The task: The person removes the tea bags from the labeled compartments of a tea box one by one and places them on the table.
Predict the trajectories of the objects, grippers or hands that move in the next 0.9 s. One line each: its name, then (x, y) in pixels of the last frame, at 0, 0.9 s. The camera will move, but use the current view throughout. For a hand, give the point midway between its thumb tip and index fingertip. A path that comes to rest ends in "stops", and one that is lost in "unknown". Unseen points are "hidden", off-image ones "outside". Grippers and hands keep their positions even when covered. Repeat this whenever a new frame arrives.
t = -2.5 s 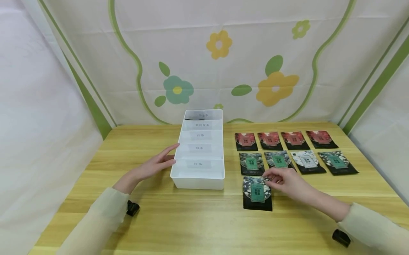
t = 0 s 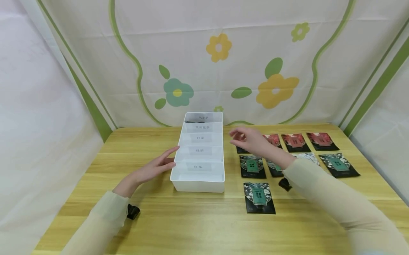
right hand: (230, 140) (200, 124)

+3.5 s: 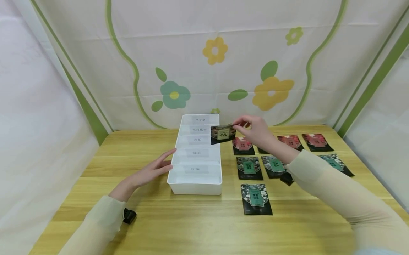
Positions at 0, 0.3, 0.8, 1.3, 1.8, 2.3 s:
brown tea bag with yellow label: (223, 133) (238, 142) (260, 159) (282, 186) (290, 195) (289, 197)
right hand: (234, 126) (249, 134) (273, 150) (293, 175) (296, 185) (295, 187)

